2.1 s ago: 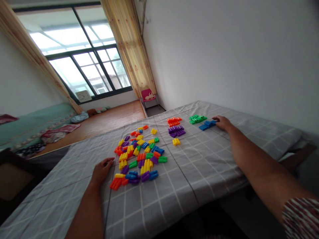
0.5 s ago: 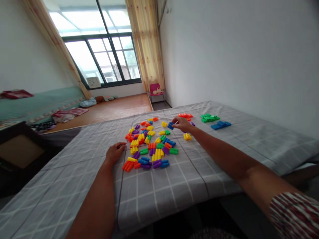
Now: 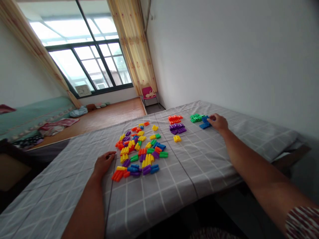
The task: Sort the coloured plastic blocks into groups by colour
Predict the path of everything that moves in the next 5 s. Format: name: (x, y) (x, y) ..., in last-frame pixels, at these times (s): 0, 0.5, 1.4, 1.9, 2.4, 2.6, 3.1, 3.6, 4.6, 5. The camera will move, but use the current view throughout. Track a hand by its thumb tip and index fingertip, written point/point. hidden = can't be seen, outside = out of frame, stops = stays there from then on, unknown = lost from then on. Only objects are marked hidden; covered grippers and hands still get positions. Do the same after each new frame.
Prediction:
yellow plastic block: hidden hidden (138, 136) (133, 140) (152, 136) (170, 128) (185, 137) (183, 137) hidden hidden
right hand: (208, 119)/(210, 117) (204, 122)/(204, 119) (163, 139)/(159, 136) (132, 148)/(129, 145) (148, 141)/(150, 136) (168, 128)/(169, 127) (180, 134)/(186, 135) (179, 143)/(176, 139) (142, 125)/(141, 124) (134, 135)/(138, 134)

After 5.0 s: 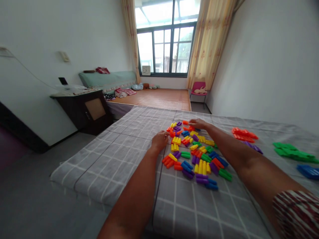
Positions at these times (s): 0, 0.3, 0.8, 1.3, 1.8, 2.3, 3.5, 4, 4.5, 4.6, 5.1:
pile of mixed-colour blocks: (194, 154) (194, 154) (194, 156) (194, 155) (196, 156) (200, 155) (194, 157) stops
orange plastic block: hidden hidden hidden hidden hidden hidden (264, 132) (251, 133) hidden hidden hidden
left hand: (167, 137)/(170, 135) (170, 135)/(172, 134) (170, 134)/(171, 130) (175, 135)/(177, 134) (175, 138)/(177, 137) (207, 152)/(206, 151) (161, 136)/(161, 132) (162, 137)/(163, 135) (167, 137)/(169, 135) stops
right hand: (187, 126)/(189, 127) (186, 118)/(186, 122) (176, 134)/(174, 129) (200, 131)/(198, 131) (221, 139)/(214, 139) (238, 159)/(230, 155) (265, 130)/(267, 133) (250, 130)/(254, 133) (225, 127)/(223, 126) (211, 131)/(207, 127) (195, 128)/(192, 128)

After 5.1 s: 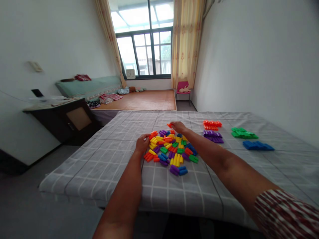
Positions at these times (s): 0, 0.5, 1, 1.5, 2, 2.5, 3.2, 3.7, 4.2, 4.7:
orange plastic block: (170, 125) (220, 123) (220, 126) hidden hidden hidden hidden hidden hidden hidden
orange plastic block: (154, 134) (154, 134) (154, 134) (154, 134) (154, 134) (154, 133) (201, 120) (201, 122) stops
orange plastic block: hidden (151, 137) (151, 137) (151, 137) (151, 137) (151, 137) (151, 137) (151, 137) (149, 139) (184, 130)
right hand: (172, 126)/(171, 126) (222, 123)/(222, 124) (223, 127)/(222, 129) (211, 121)/(209, 120) (165, 133)/(162, 133) (154, 134)/(153, 132) (202, 121)/(199, 116) (194, 122)/(191, 116) (150, 139)/(147, 137) (184, 126)/(184, 126)

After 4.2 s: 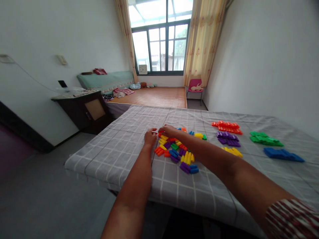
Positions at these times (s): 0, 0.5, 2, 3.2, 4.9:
orange plastic block: (160, 134) (196, 129) (214, 122) hidden hidden
right hand: (160, 134)/(158, 131) (196, 124)/(195, 125) (213, 123)/(212, 121) (164, 151)/(158, 147) unknown

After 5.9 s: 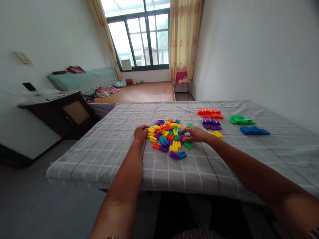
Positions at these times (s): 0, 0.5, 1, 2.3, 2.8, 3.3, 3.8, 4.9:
orange plastic block: hidden (159, 130) (161, 127) (214, 114) (211, 112) hidden hidden hidden
orange plastic block: hidden hidden hidden (158, 132) (158, 132) (158, 132) (159, 133) (179, 130)
right hand: (183, 141)/(181, 134) (164, 126)/(167, 125) (161, 129)/(161, 124) (213, 117)/(212, 114) (210, 113)/(208, 112) (173, 127)/(172, 126) (158, 133)/(158, 131) (178, 139)/(176, 131)

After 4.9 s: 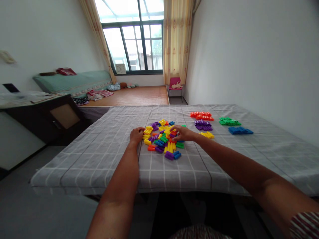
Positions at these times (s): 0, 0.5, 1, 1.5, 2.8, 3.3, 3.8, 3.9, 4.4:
orange plastic block: (174, 132) (176, 128) (163, 126) (177, 128) hidden hidden hidden hidden hidden
orange plastic block: (173, 140) (173, 140) (173, 140) (173, 140) (173, 140) (173, 140) (173, 140) (171, 139) (181, 134)
left hand: (141, 132)/(145, 130) (141, 131)/(144, 130) (158, 130)/(158, 125) (151, 127)/(152, 125) (142, 127)/(143, 126) stops
right hand: (173, 140)/(171, 133) (174, 128)/(175, 130) (163, 129)/(160, 124) (175, 128)/(178, 127) unknown

